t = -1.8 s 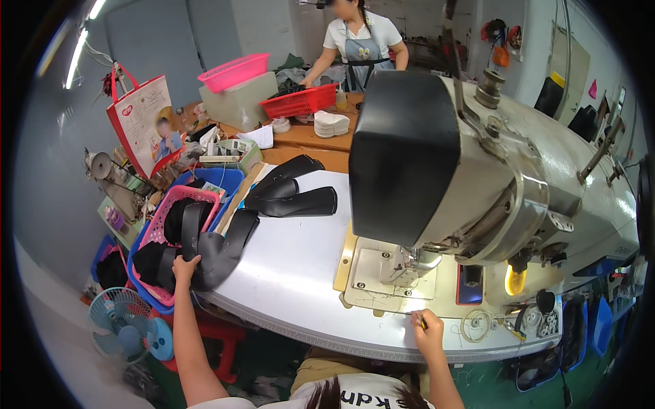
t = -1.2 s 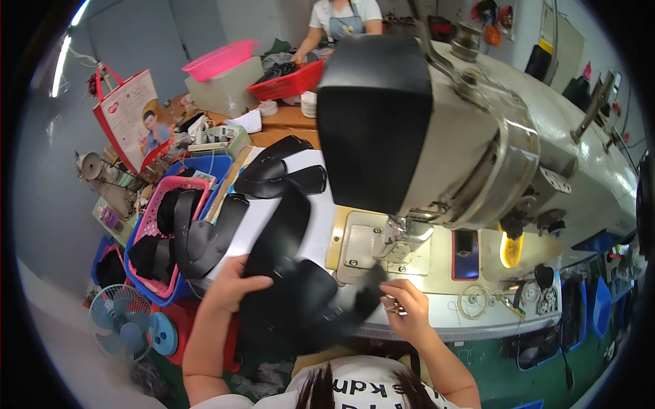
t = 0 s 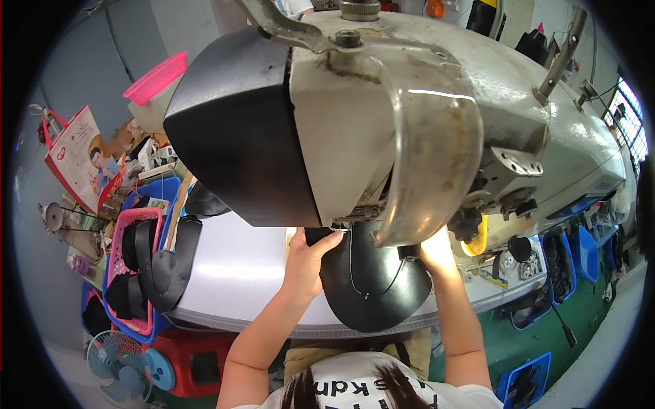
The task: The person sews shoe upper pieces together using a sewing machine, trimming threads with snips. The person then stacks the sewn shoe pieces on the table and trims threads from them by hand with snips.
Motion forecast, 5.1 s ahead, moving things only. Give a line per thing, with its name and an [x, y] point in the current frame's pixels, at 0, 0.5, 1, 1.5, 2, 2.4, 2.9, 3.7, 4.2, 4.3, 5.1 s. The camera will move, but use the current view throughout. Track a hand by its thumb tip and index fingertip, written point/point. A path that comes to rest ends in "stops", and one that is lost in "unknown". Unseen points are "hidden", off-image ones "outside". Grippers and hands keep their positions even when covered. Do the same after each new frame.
black leather shoe upper: [374, 274] [375, 274] [370, 270] [372, 268] [369, 264] [370, 263] [368, 259] [367, 252] [365, 246] [364, 246] [377, 255]
left hand: [339, 236]/[332, 216] [340, 236]/[333, 216] [349, 261]/[348, 252] [354, 269]/[351, 262] [356, 273]/[355, 262] [354, 262]/[352, 254] [353, 255]/[353, 249] [357, 258]/[358, 254] [360, 254]/[360, 253] [358, 251]/[357, 251] [337, 234]/[336, 224]
right hand: [404, 223]/[403, 216] [409, 227]/[404, 221] [421, 241]/[423, 234] [437, 245]/[430, 245] [429, 248]/[433, 228] [431, 248]/[436, 230] [440, 245]/[437, 234] [444, 242]/[442, 229] [442, 235]/[437, 227] [437, 239]/[435, 231] [404, 284]/[399, 301]

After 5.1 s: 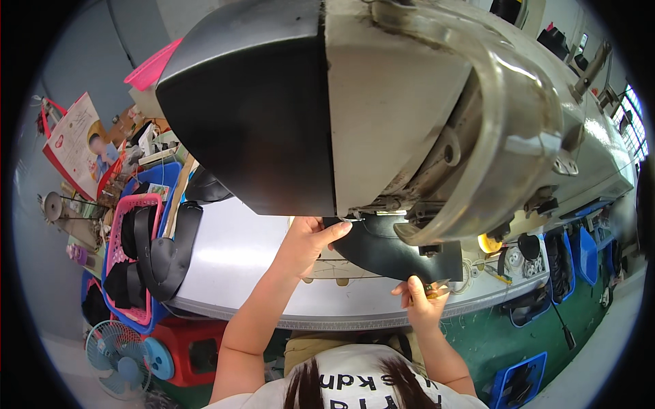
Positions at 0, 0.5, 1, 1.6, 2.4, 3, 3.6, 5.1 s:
black leather shoe upper: [387, 246] [387, 255] [384, 259] [374, 255] [368, 254] [367, 252] [359, 243] [291, 208]
thread snips: [436, 291] [421, 304] [409, 337] [455, 289] [463, 246] [467, 244] [468, 232] [425, 249]
left hand: [347, 223]/[345, 213] [383, 247]/[385, 255] [371, 242]/[371, 251] [362, 246]/[358, 237] [358, 272]/[354, 250] [358, 262]/[351, 245] [355, 243]/[346, 218] [277, 166]/[277, 151]
right hand: [412, 277]/[406, 294] [398, 288]/[387, 299] [390, 333]/[382, 331] [442, 282]/[437, 278] [442, 244]/[447, 231] [448, 236]/[457, 229] [450, 223]/[457, 215] [432, 239]/[412, 225]

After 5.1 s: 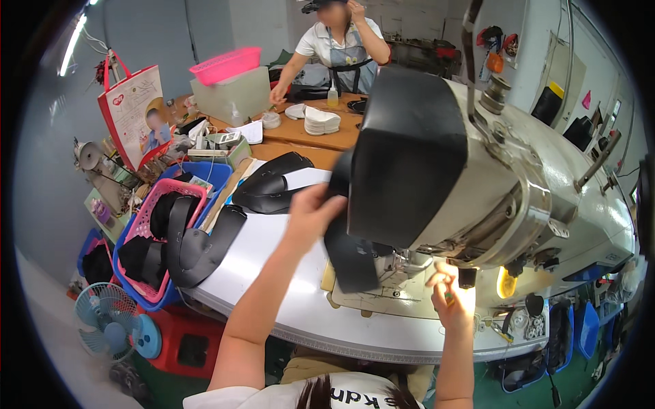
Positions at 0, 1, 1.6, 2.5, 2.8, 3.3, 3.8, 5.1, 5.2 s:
black leather shoe upper: [346, 237] [271, 197] stops
black leather shoe upper: [200, 245] [200, 245] [194, 245] [197, 245] [199, 250] [345, 328] [396, 318] [408, 302] [409, 301]
thread snips: [448, 293] [414, 317] [416, 315] [416, 316] [408, 315] [384, 318] [436, 290] hidden hidden
left hand: [343, 199]/[345, 186] [249, 206]/[251, 215] [176, 247]/[151, 232] [180, 248]/[156, 233] [183, 240]/[183, 229] [326, 320]/[329, 303] [373, 291]/[369, 278] [391, 259]/[385, 245] [391, 256]/[387, 243]
right hand: [456, 285]/[440, 272] [400, 315]/[399, 314] [401, 314]/[401, 313] [402, 315]/[400, 313] [396, 314]/[395, 312] [368, 329]/[376, 318] [415, 300]/[425, 297] [445, 261]/[444, 265] [446, 265]/[446, 264]

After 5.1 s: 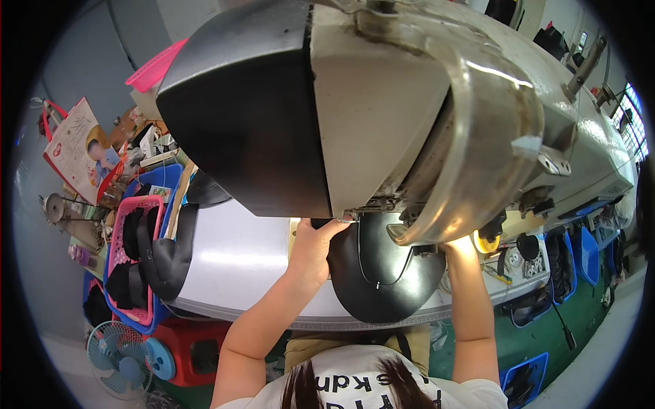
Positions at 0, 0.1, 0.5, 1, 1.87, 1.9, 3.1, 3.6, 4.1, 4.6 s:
black leather shoe upper: [381, 266] [382, 265] [372, 262] [377, 259] [373, 250] [373, 249] [375, 240] [388, 245] [390, 254] [384, 257]
thread snips: hidden hidden hidden [449, 271] hidden hidden [447, 251] [436, 280] [410, 299] [395, 319]
left hand: [348, 222]/[340, 207] [347, 218]/[342, 204] [352, 254]/[351, 246] [362, 254]/[357, 246] [365, 249]/[363, 245] [367, 252]/[365, 249] [364, 246]/[362, 251] [350, 237]/[348, 240] [339, 219]/[340, 223] [381, 247]/[382, 253]
right hand: [418, 209]/[419, 214] [420, 214]/[421, 212] [417, 235]/[419, 232] [459, 245]/[443, 243] [450, 229]/[444, 222] [449, 230]/[443, 223] [432, 244]/[428, 247] [414, 271]/[406, 282] [388, 285]/[378, 296] [374, 321]/[368, 319]

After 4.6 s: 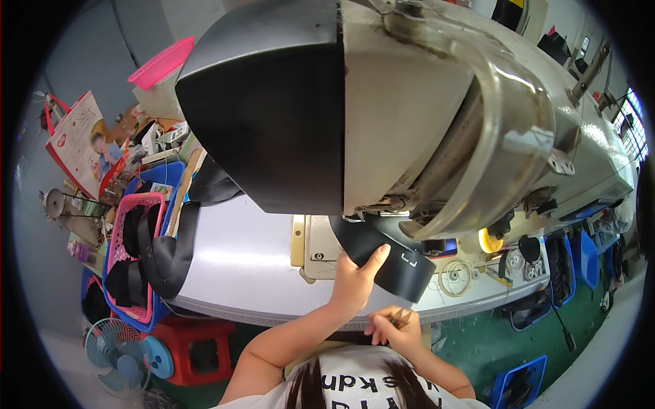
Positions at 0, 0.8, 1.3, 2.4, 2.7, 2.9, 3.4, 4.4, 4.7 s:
black leather shoe upper: [387, 256] [372, 253] [367, 255] [350, 243] [354, 232] [347, 220] [210, 158] [206, 189] [206, 189]
black leather shoe upper: [168, 255] [168, 255] [168, 255] [168, 255] [168, 255] [168, 255] [168, 255] [170, 262] [292, 290]
thread snips: [397, 318] [447, 267] [472, 236] hidden hidden [425, 244] [401, 264] [395, 274] [356, 280]
left hand: [384, 246]/[385, 252] [361, 241]/[358, 238] [356, 263]/[353, 247] [343, 206]/[345, 194] [342, 149]/[351, 144] [328, 150]/[331, 146] [213, 182]/[212, 185] [146, 253]/[144, 244] [260, 295]/[261, 273]
right hand: [376, 320]/[370, 318] [441, 228]/[450, 214] [451, 226]/[462, 220] [446, 209]/[447, 202] [440, 209]/[428, 211] [461, 206]/[420, 213] [387, 267]/[382, 267] [383, 276]/[380, 275] [342, 292]/[342, 266]

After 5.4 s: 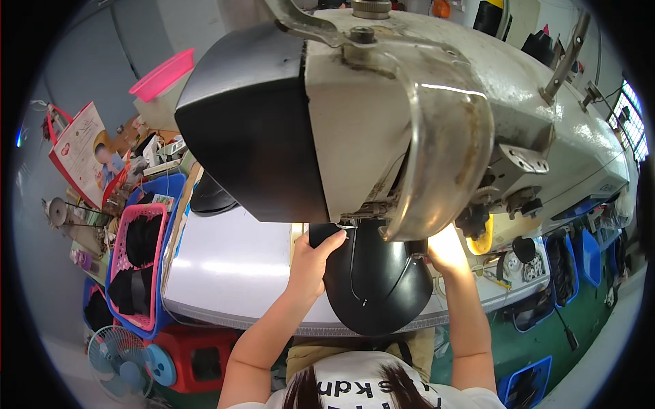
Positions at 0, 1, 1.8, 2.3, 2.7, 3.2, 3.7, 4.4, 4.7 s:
black leather shoe upper: [375, 276] [379, 271] [378, 270] [377, 265] [375, 260] [372, 254] [372, 251] [383, 255] [388, 263]
thread snips: hidden hidden hidden hidden hidden hidden hidden [432, 290] [414, 306]
left hand: [342, 234]/[341, 228] [345, 233]/[341, 222] [359, 271]/[355, 260] [360, 267]/[357, 259] [359, 255]/[358, 249] [362, 253]/[360, 254] [364, 253]/[362, 253] [348, 238]/[345, 236] [348, 228]/[343, 223]
right hand: [406, 231]/[409, 224] [427, 222]/[428, 219] [444, 249]/[440, 256] [442, 245]/[440, 239] [448, 236]/[451, 222] [443, 235]/[443, 219] [446, 240]/[443, 228] [411, 280]/[405, 291] [394, 291]/[387, 293]

